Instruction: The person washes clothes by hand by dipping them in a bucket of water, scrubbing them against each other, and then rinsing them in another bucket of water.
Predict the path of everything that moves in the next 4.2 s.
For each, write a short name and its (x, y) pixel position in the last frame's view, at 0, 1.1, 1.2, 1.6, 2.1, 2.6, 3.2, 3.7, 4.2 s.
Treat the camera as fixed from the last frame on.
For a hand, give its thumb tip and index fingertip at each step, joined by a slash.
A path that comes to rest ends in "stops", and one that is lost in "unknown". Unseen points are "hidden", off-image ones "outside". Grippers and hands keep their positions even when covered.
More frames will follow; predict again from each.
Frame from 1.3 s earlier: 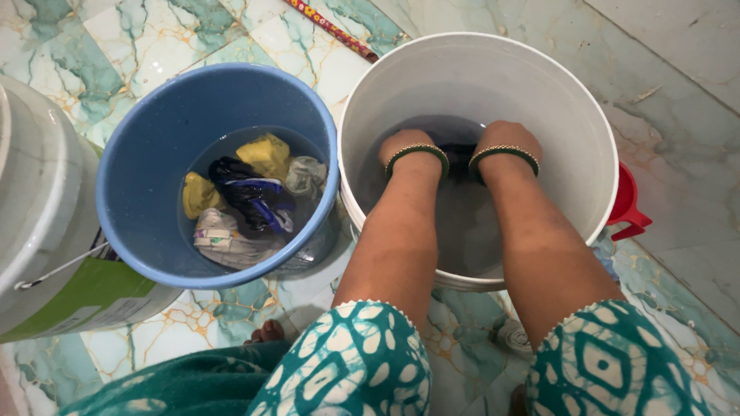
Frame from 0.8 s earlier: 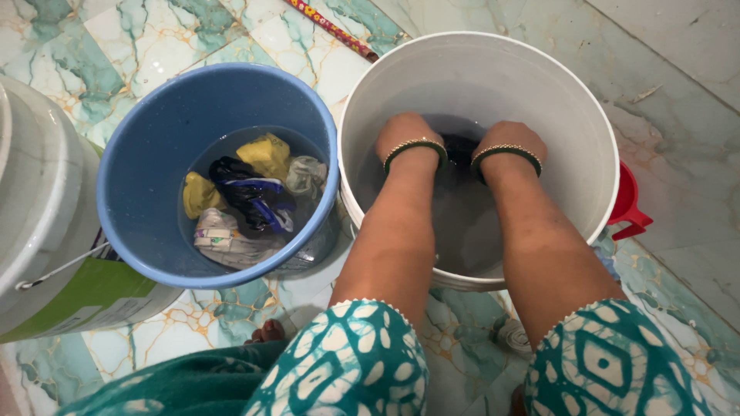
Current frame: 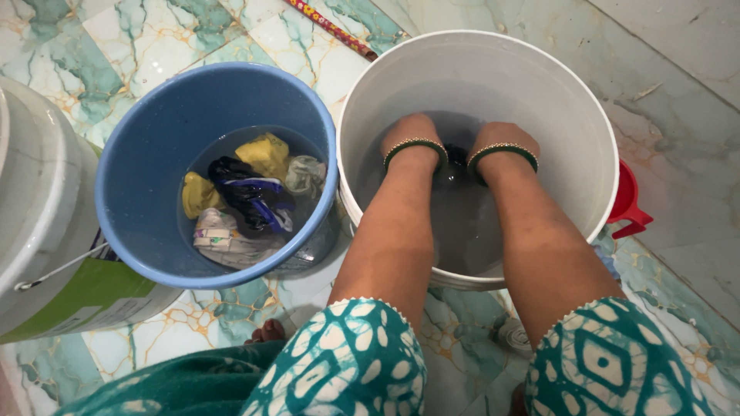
small black garment: (457, 159) (454, 146) (456, 138) (461, 102) (453, 140) (456, 201) (468, 90) (464, 101) (460, 114)
left hand: (426, 140)/(423, 135) (445, 114)/(445, 108) (444, 110)/(447, 103) (424, 70)/(420, 60) (437, 101)/(423, 99) (456, 140)/(442, 152) (458, 62)/(451, 41) (456, 101)/(451, 47) (451, 99)/(459, 55)
right hand: (476, 158)/(490, 150) (445, 131)/(455, 118) (443, 130)/(456, 115) (483, 72)/(483, 52) (451, 143)/(461, 135) (456, 193)/(460, 180) (473, 84)/(484, 68) (476, 104)/(482, 88) (463, 101)/(466, 63)

